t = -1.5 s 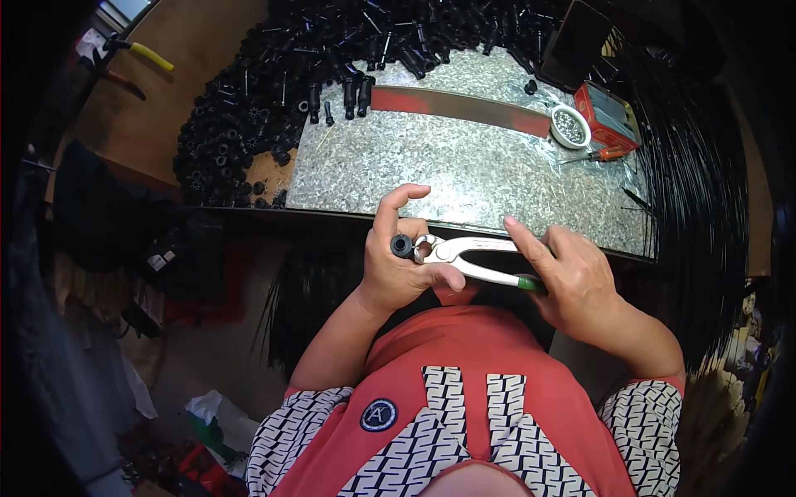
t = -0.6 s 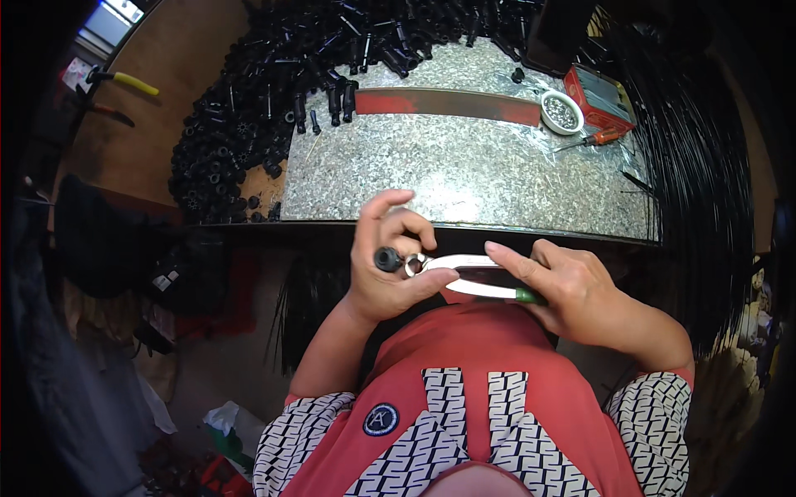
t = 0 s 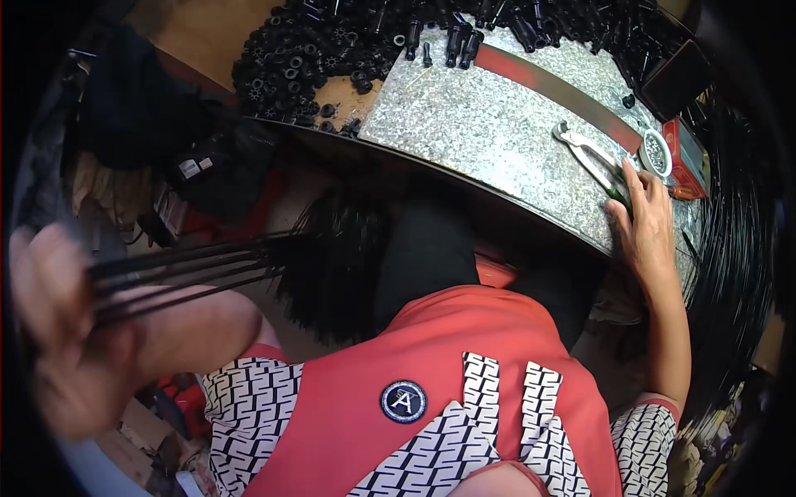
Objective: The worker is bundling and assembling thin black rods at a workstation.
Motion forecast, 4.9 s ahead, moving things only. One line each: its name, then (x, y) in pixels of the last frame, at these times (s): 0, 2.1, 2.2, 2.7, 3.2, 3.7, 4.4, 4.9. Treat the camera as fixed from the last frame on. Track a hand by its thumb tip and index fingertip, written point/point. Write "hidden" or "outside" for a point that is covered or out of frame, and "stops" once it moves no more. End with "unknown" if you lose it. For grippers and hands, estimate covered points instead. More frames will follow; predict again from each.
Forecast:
green-handled metal pincers: (593, 163) (614, 177) stops
bundle of hinged black rods: hidden (743, 261) (744, 261) hidden hidden hidden hidden (713, 67)
right hand: (616, 204)/(625, 162) (744, 291)/(743, 288) (745, 290)/(745, 288) unknown

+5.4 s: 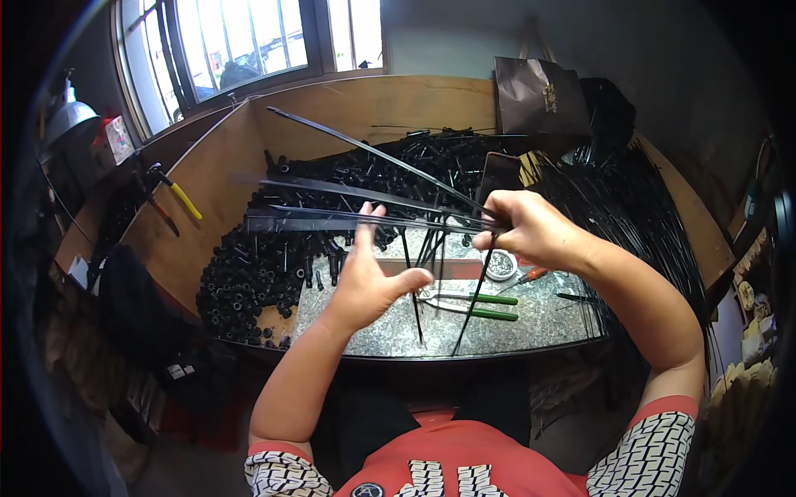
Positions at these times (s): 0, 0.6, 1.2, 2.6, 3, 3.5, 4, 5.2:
bundle of hinged black rods: (423, 209) (361, 237) (364, 255) (418, 319) (423, 317) stops
left hand: (429, 275)/(364, 207) (372, 222)/(334, 189) (378, 236)/(375, 221) (420, 322)/(446, 291) (432, 381)/(443, 325) (439, 375)/(444, 326) (442, 378)/(443, 319) (435, 373)/(443, 320)
right hand: (476, 239)/(496, 228) (450, 297)/(452, 274) (470, 313)/(471, 293) (445, 390)/(449, 395) (436, 385)/(438, 380) (455, 404)/(454, 393) (479, 378)/(473, 358) (447, 370)/(448, 364)

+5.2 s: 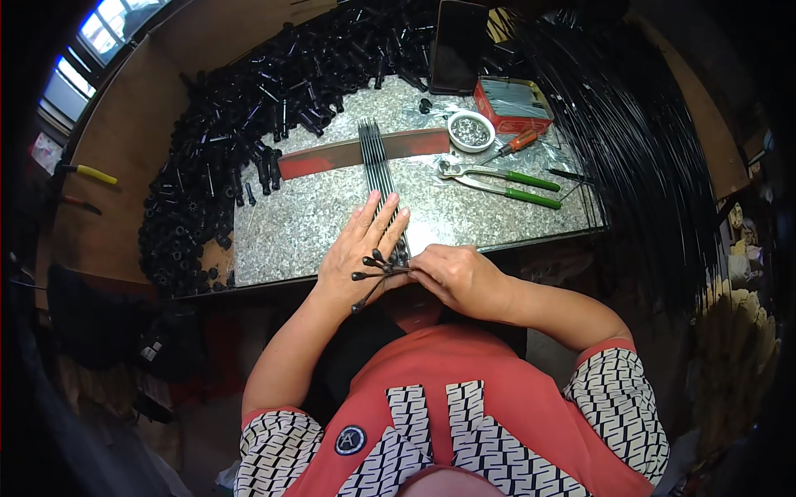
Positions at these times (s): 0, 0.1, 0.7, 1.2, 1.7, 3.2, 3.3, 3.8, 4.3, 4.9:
right hand: (419, 277)/(418, 269) (416, 278)/(420, 271) (514, 101)/(513, 100) (531, 102)/(529, 101) (417, 126)/(409, 119) (411, 129)/(404, 122) (410, 129)/(404, 122) (416, 122)/(413, 116) (396, 128)/(398, 124) (519, 104)/(515, 103)

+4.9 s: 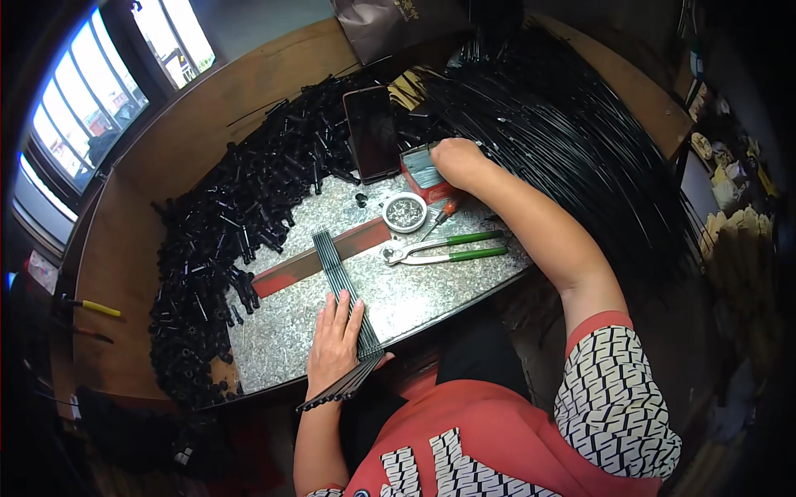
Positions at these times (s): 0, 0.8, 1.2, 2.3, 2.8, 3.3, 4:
thin metal wire: hidden (376, 162) (336, 223) (330, 227) stops
right hand: (445, 163)/(443, 164) (410, 168)/(399, 162) (359, 220)/(357, 217) (353, 221)/(346, 220) (352, 222)/(341, 219) (354, 219)/(336, 217) (347, 222)/(346, 220)

